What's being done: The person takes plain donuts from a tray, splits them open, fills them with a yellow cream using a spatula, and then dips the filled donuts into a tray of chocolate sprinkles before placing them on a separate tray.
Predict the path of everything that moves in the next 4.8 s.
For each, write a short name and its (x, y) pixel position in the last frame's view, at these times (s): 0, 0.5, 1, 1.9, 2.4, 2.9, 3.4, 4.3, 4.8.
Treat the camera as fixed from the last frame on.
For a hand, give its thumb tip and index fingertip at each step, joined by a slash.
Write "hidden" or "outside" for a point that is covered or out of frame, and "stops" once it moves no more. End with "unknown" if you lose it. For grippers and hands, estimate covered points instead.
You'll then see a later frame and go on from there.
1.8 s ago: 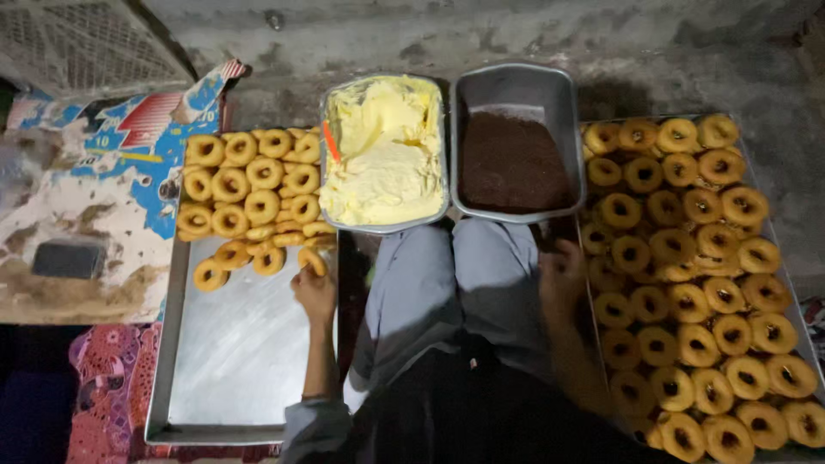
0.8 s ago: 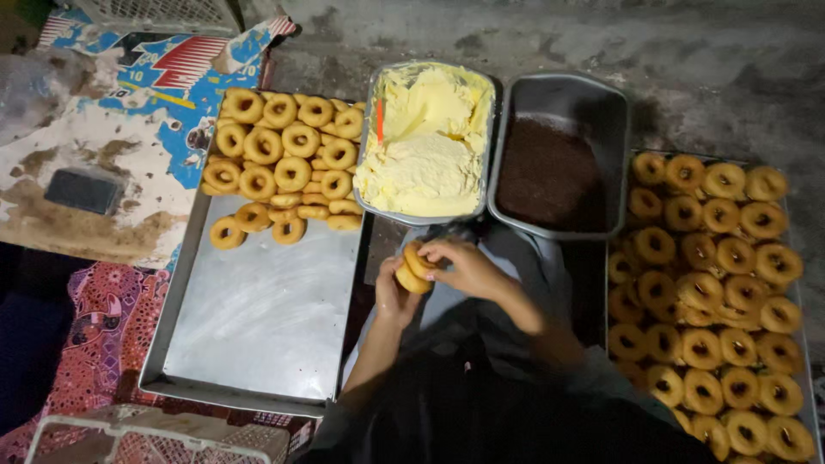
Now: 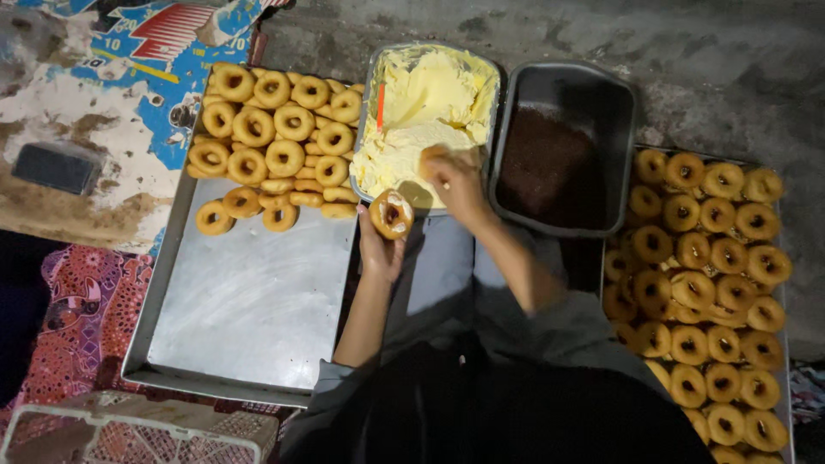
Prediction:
golden ring donut: (391, 215) (392, 223) (397, 223) (397, 224) (464, 224) (522, 196) (533, 179) (796, 337) (781, 320)
golden ring donut: (437, 162) (417, 181) (405, 203) (411, 221) (519, 192) (568, 200) (547, 171) (809, 331) (791, 316)
left hand: (357, 209)/(387, 199) (368, 213)/(389, 203) (380, 216)/(398, 207) (382, 222)/(401, 207) (457, 221)/(469, 215) (531, 196)/(530, 192) (528, 178)/(542, 173) (358, 264)/(355, 263) (277, 360)/(263, 373)
right hand: (428, 181)/(426, 166) (419, 202)/(414, 186) (412, 221)/(408, 202) (430, 236)/(422, 218) (522, 198)/(526, 189) (595, 196)/(587, 194) (567, 183)/(570, 167) outside/(824, 322) outside/(818, 339)

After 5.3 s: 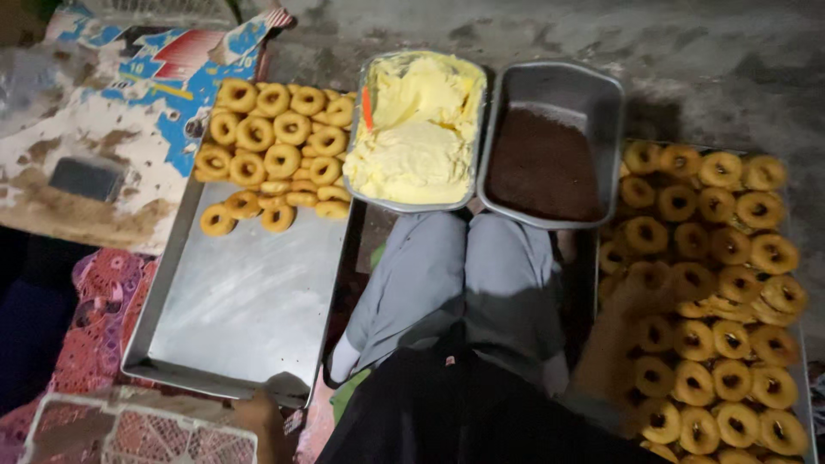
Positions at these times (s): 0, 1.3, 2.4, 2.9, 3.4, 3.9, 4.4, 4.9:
golden ring donut: hidden (306, 205) (387, 240) (379, 208) (381, 205) (383, 208) (457, 198) (505, 174)
golden ring donut: hidden (311, 200) (428, 225) (408, 148) (414, 154) (410, 170) (538, 196) (558, 196)
metal tray partly filled with plain donuts: (251, 232) (241, 272) stops
left hand: (251, 375)/(233, 380) (303, 201)/(289, 202) (378, 236)/(373, 230) (349, 199)/(371, 193) (353, 203)/(373, 191) (355, 203)/(375, 189) (444, 189)/(457, 188) (503, 180)/(499, 184)
right hand: (650, 265)/(665, 262) (565, 256)/(575, 245) (423, 225)/(432, 210) (404, 158)/(395, 147) (406, 167)/(401, 156) (406, 181)/(399, 170) (534, 192)/(528, 187) (575, 197)/(573, 186)

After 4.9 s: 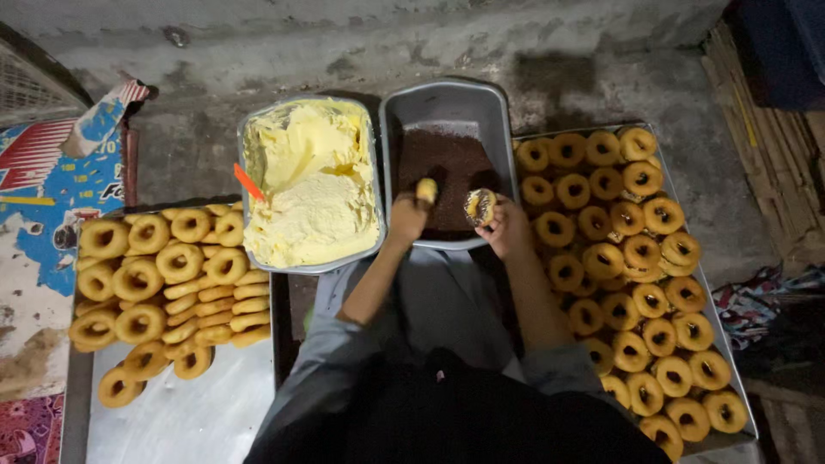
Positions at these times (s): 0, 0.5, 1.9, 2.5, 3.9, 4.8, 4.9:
golden ring donut: (425, 192) (419, 205) (579, 317) (561, 233) stops
golden ring donut: (481, 206) (459, 200) (587, 314) (567, 228) stops
golden ring donut: (251, 335) (251, 335) (251, 335) (260, 316) (258, 329) (342, 320) (337, 313)
golden ring donut: (250, 321) (250, 321) (250, 321) (250, 321) (263, 320) (361, 308) (377, 287)
metal tray full of filled donuts: (615, 281) (615, 281) (615, 281) (627, 286) (611, 214) (604, 208) (604, 208)
left hand: (425, 201)/(423, 204) (400, 210)/(414, 200) (264, 326)/(239, 338) (276, 311)/(236, 316) (250, 320)/(233, 341) (345, 322)/(326, 306) (330, 322)/(315, 305)
right hand: (496, 205)/(491, 194) (460, 196)/(453, 193) (592, 316)/(591, 301) (697, 414)/(697, 418) (650, 353)/(647, 354) (366, 331)/(364, 309) (382, 284)/(385, 272)

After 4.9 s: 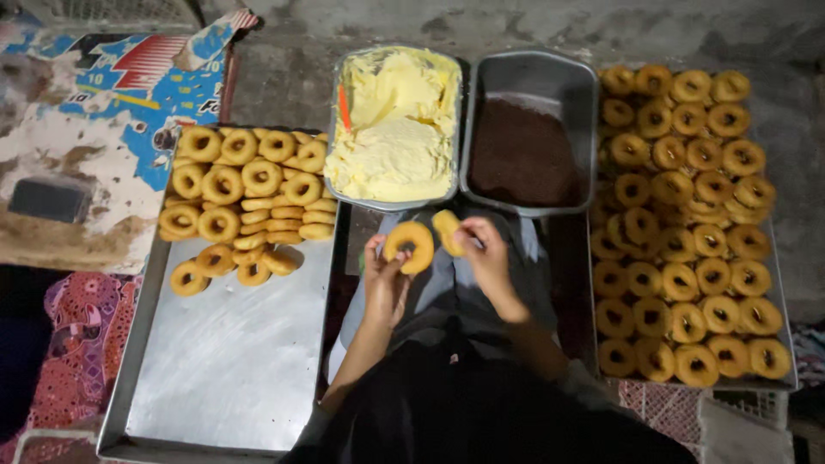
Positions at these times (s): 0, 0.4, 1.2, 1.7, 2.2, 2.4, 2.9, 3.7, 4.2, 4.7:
golden ring donut: (409, 247) (376, 228) (364, 203) (381, 220) (409, 231) (408, 233) (446, 218) (513, 168) (547, 170) (684, 234)
golden ring donut: (449, 232) (392, 188) (363, 189) (407, 210) (424, 236) (422, 237) (489, 179) (555, 160) (559, 163) (689, 228)
left hand: (401, 254)/(389, 237) (351, 212)/(377, 210) (345, 196)/(367, 184) (363, 222)/(377, 204) (400, 241)/(404, 220) (399, 238)/(412, 224) (428, 213)/(441, 206) (497, 166)/(506, 162) (527, 170)/(529, 167) (382, 217)/(369, 202)
right hand: (455, 230)/(459, 220) (400, 211)/(397, 192) (383, 215)/(372, 201) (412, 230)/(403, 207) (431, 241)/(436, 222) (430, 258)/(429, 237) (491, 197)/(491, 179) (559, 179)/(560, 161) (579, 169)/(565, 160) (698, 232)/(692, 227)

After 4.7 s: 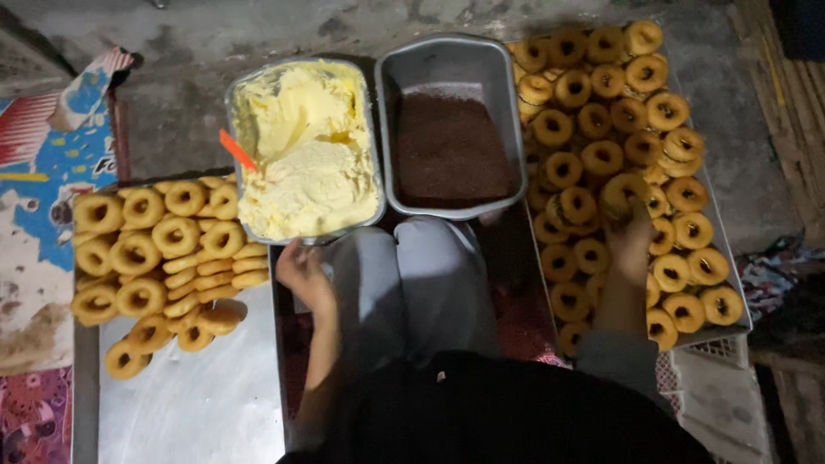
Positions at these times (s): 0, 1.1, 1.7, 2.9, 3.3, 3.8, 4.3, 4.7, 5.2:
golden ring donut: (219, 318) (200, 311) (294, 291) (291, 241) (291, 239) (296, 239) (301, 250) (298, 254) (329, 240)
golden ring donut: hidden (191, 306) (339, 271) (293, 221) (288, 231) (289, 234) (313, 183) (296, 230) (345, 223)
left hand: (314, 251)/(295, 240) (216, 297)/(185, 310) (294, 294)/(301, 276) (272, 240)/(291, 224) (270, 237)/(294, 219) (274, 236)/(296, 220) (276, 247)/(294, 234) (277, 248)/(294, 234) (308, 236)/(325, 220)
right hand: (633, 199)/(628, 193) (483, 200)/(498, 187) (343, 275)/(340, 255) (305, 240)/(293, 225) (303, 249)/(290, 235) (303, 254)/(288, 239) (310, 200)/(303, 186) (303, 246)/(293, 229) (358, 244)/(345, 228)

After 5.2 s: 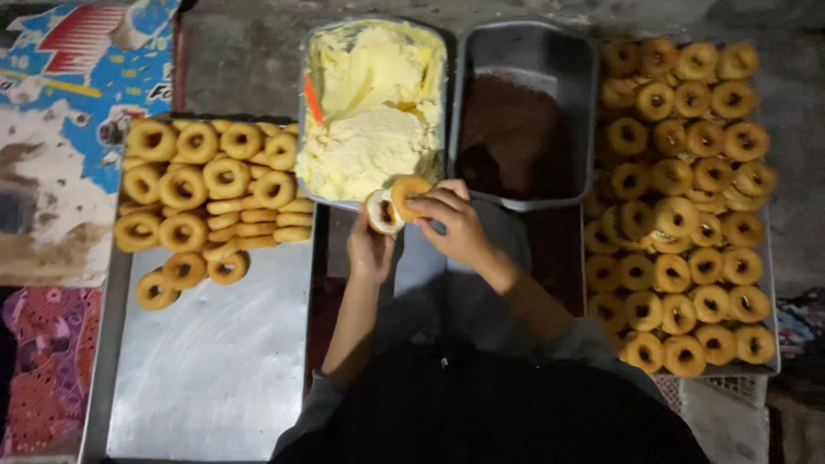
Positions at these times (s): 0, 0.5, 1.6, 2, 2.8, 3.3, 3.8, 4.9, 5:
golden ring donut: (384, 211) (525, 159) (536, 151) (532, 150) (621, 161) (760, 220) (728, 215) (701, 214) (701, 214)
golden ring donut: (411, 197) (555, 146) (577, 134) (607, 142) (630, 159) (764, 214) (731, 209) (704, 206) (704, 206)
pair of golden ring donuts: (273, 189) (273, 189) (273, 189) (273, 189) (273, 189) (273, 189) (273, 189) (286, 188) (364, 219)
left hand: (362, 205)/(380, 191) (514, 176)/(507, 168) (511, 149)/(520, 151) (512, 144)/(508, 143) (545, 159)/(553, 159) (405, 212)/(412, 204) (282, 254)/(281, 251) (291, 192)/(264, 188) (358, 225)/(347, 212)
right hand: (419, 220)/(412, 202) (548, 153)/(548, 145) (549, 169)/(557, 144) (581, 164)/(593, 146) (635, 166)/(612, 152) (771, 221)/(758, 209) (733, 205)/(723, 210) (493, 213)/(502, 197) (438, 234)/(446, 203)

